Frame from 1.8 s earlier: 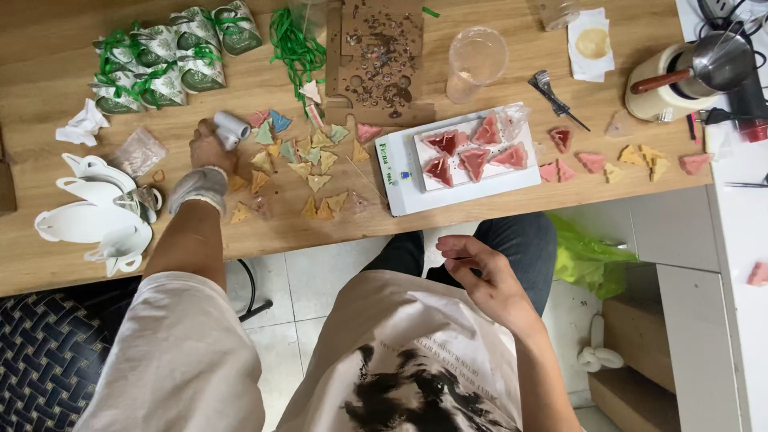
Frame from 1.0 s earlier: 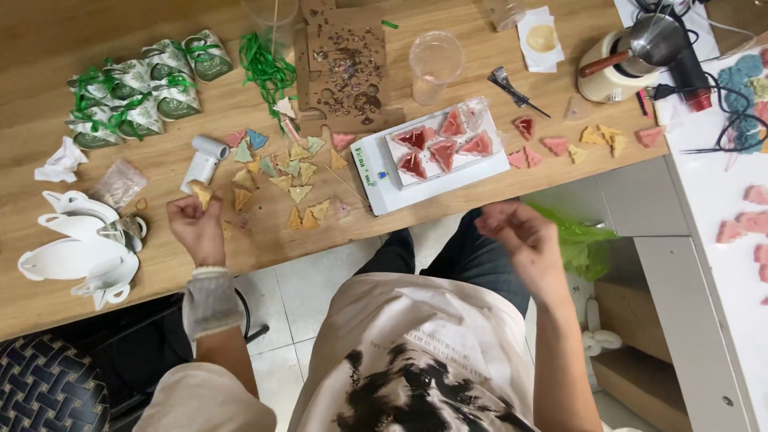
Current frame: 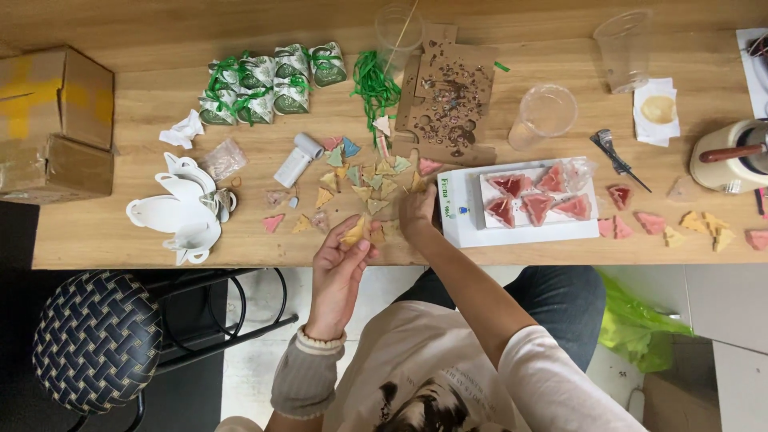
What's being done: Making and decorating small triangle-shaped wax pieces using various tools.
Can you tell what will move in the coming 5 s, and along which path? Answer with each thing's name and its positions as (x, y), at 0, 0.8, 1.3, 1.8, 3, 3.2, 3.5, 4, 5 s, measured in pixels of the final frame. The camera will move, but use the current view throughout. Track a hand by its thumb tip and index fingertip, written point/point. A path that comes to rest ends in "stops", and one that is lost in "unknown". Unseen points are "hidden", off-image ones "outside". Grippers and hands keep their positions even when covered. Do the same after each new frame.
yellow wax triangle: (353, 233) (455, 233) (561, 250) (570, 252) (590, 268) (587, 268) (583, 269) (579, 269) (595, 270)
wooden skewer: hidden (504, 217) (604, 261) (597, 270) (618, 286) (616, 284) (609, 284) (600, 285) (625, 285)
triangle mold with dark red wax: (500, 211) (500, 211) (500, 211) (499, 199) (356, 215) stops
triangle mold with dark red wax: (509, 185) (509, 185) (509, 185) (509, 185) (528, 177) (526, 173) (449, 172) (353, 193) (364, 190)
triangle mold with red wax: (536, 206) (536, 206) (536, 206) (536, 206) (536, 206) (536, 206) (536, 206) (536, 206) (556, 192)
left hand: (362, 244)/(360, 216) (477, 253)/(465, 220) (558, 250)/(537, 194) (511, 216)/(495, 186) (527, 193)/(519, 151) (522, 187)/(519, 155) (453, 182)/(449, 158) (352, 199)/(355, 185) (554, 207)/(550, 164)
right hand: (408, 209)/(410, 202) (508, 213)/(471, 218) (600, 240)/(570, 232) (604, 242)/(581, 236) (624, 253)/(598, 249) (621, 255)/(597, 251) (615, 251)/(591, 249) (610, 252)/(586, 249) (630, 255)/(605, 251)

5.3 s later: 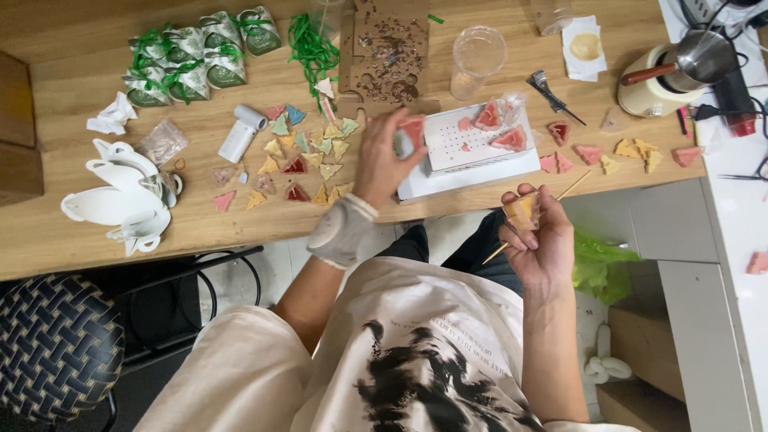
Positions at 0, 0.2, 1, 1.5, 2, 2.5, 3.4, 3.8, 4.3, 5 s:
yellow wax triangle: (522, 211) (507, 211) (507, 213) (533, 213) (520, 214) (510, 213) (540, 211) (507, 209) (497, 212) (404, 200)
wooden skewer: (536, 217) (521, 217) (521, 219) (549, 222) (535, 222) (526, 219) (553, 219) (519, 215) (519, 221) (541, 100)
triangle mold with red wax: (412, 130) (305, 158) (268, 195) (274, 203) stops
triangle mold with pinkish red wax: (487, 116) (487, 116) (487, 116) (486, 116) (370, 128) (383, 171) (386, 162) stops
triangle mold with pink wax: (510, 139) (510, 139) (510, 139) (510, 139) (510, 139) (510, 139) (469, 131) (313, 233) (307, 204) (307, 204)
empty clear triangle mold: (511, 107) (511, 107) (511, 107) (511, 107) (511, 107) (511, 107) (511, 107) (511, 107) (511, 107) (534, 109)
left hand: (427, 151)/(404, 108) (319, 165)/(298, 141) (305, 199)/(273, 177) (487, 133)/(495, 93) (383, 139)/(369, 104) (384, 182)/(374, 154) (468, 149)/(454, 138) (319, 232)/(309, 239) (331, 206)/(327, 204) (382, 171)/(427, 165)
right hand: (548, 189)/(525, 190) (530, 188)/(508, 192) (530, 191)/(508, 193) (562, 194)/(539, 193) (547, 194)/(525, 195) (534, 191)/(513, 194) (566, 191)/(544, 190) (527, 186)/(507, 190) (523, 191)/(503, 195) (520, 132)/(544, 88)

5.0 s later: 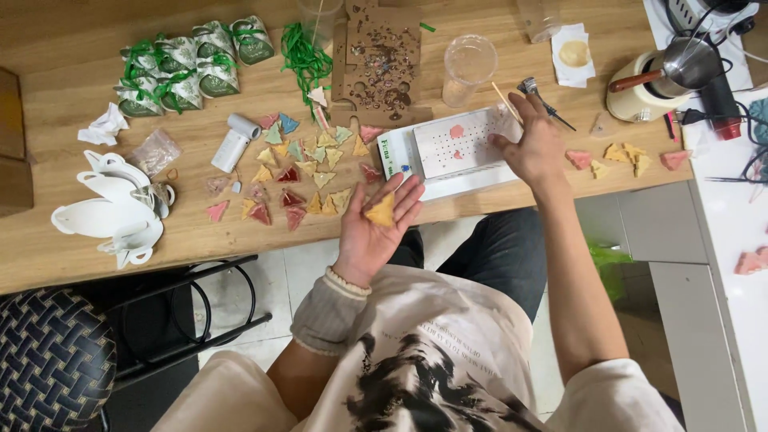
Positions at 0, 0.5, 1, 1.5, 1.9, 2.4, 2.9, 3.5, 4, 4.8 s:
yellow wax triangle: (382, 211) (376, 195) (362, 194) (368, 194) (375, 182) hidden hidden hidden hidden hidden
wooden skewer: (511, 107) (544, 88) (559, 86) (548, 89) (585, 70) (525, 156) (514, 144) (524, 161) (515, 19) (528, 98)
empty clear triangle mold: (502, 118) (531, 101) hidden hidden hidden hidden hidden hidden hidden hidden
metal fork: (533, 92) (533, 92) (533, 92) (533, 82) (555, 40) (475, 147) (468, 145) (472, 140) (488, 27) (489, 117)
left hand: (359, 184)/(402, 175) (355, 166)/(396, 158) (343, 167)/(379, 160) (351, 169)/(385, 163) (371, 162)/(387, 160) (442, 173)/(448, 144) (443, 171)/(449, 143) (451, 151)/(458, 127) (446, 76)/(476, 30) (434, 153)/(437, 129)
right hand: (493, 139)/(513, 96) (522, 107)/(542, 87) (557, 98)/(563, 100) (529, 108)/(555, 111) (580, 73)/(582, 70) (507, 166)/(512, 166) (498, 158)/(500, 160) (495, 156)/(497, 160) (513, 35)/(515, 38) (507, 133)/(516, 128)

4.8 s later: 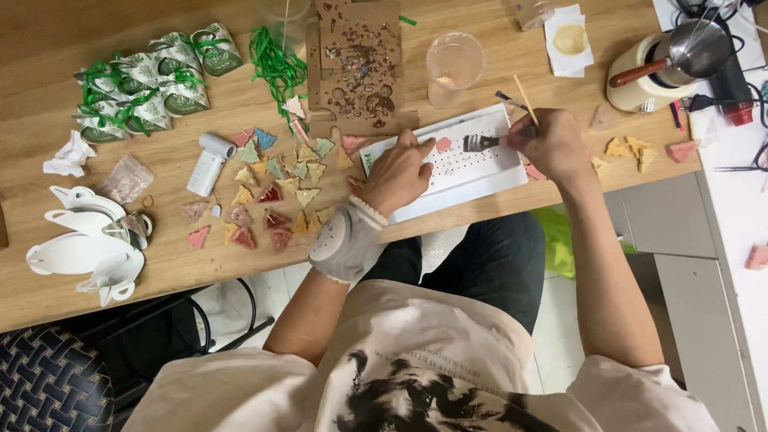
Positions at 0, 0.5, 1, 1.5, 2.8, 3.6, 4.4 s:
wooden skewer: (528, 104) (479, 102) (478, 93) (493, 94) (478, 80) (474, 85) (479, 102)
metal fork: (485, 143) (470, 140) (468, 139) (478, 130) (472, 110) (471, 119) (468, 126)
right hand: (507, 142)/(516, 136) (495, 131)/(494, 127) (490, 127)/(487, 128) (474, 131)/(476, 129) (461, 118)/(470, 127) (459, 132)/(473, 143) (454, 134)/(458, 146)

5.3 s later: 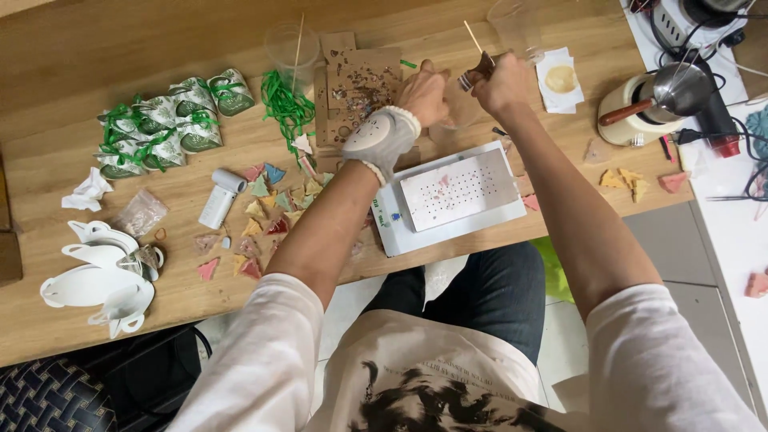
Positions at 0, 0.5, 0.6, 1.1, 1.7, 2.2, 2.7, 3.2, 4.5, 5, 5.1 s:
wooden skewer: (476, 42) (517, 38) (498, 75) (462, 97) (474, 88) (461, 93) (453, 112) (459, 118) (539, 105) (488, 110) (474, 125)
metal fork: (476, 72) (503, 70) (494, 111) (466, 130) (473, 122) (465, 130) (458, 147) (461, 147) (526, 135) (485, 144) (473, 156)
left hand: (430, 112)/(446, 69) (432, 119)/(446, 104) (422, 144)/(428, 129) (434, 202)/(418, 153) (436, 198)/(419, 150) (439, 200)/(423, 153) (444, 184)/(419, 154) (445, 168)/(423, 153) (440, 209)/(427, 172) stops
right hand: (472, 74)/(481, 79) (496, 71)/(498, 79) (484, 114)/(487, 127) (455, 138)/(469, 147) (462, 135)/(471, 142) (455, 140)/(465, 146) (449, 159)/(458, 163) (454, 158)/(458, 159) (513, 139)/(517, 148) (475, 152)/(486, 159) (463, 162)/(471, 166)

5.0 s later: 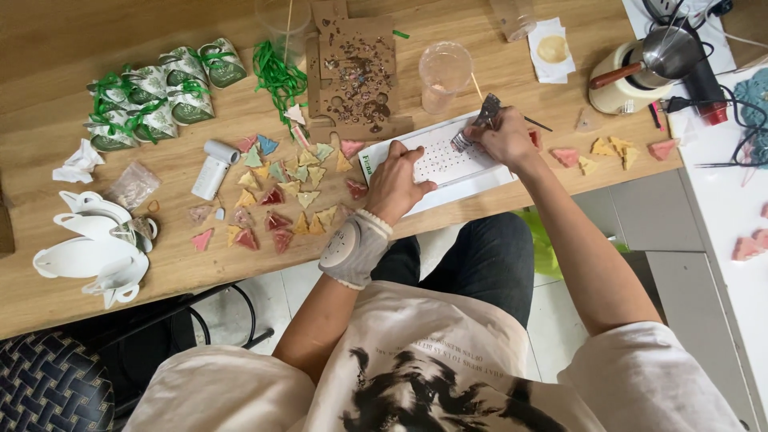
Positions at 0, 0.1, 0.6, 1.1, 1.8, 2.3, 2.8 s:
wooden skewer: (479, 90) (466, 104) (497, 58) outside outside (494, 21) (484, 20)
metal fork: (476, 124) (465, 135) (481, 90) (483, 28) (482, 26) (479, 31) (475, 45)
left hand: (434, 189)/(419, 150) (434, 188)/(419, 150) (435, 153)/(424, 89) (431, 97)/(439, 65) (438, 79)/(441, 38) (441, 81)/(449, 67) (445, 76)/(449, 71)
right hand: (467, 132)/(478, 138) (456, 141)/(464, 145) (469, 93)/(472, 98) (472, 29)/(476, 40) (473, 28)/(476, 34) (471, 32)/(474, 47) (466, 46)/(471, 55)

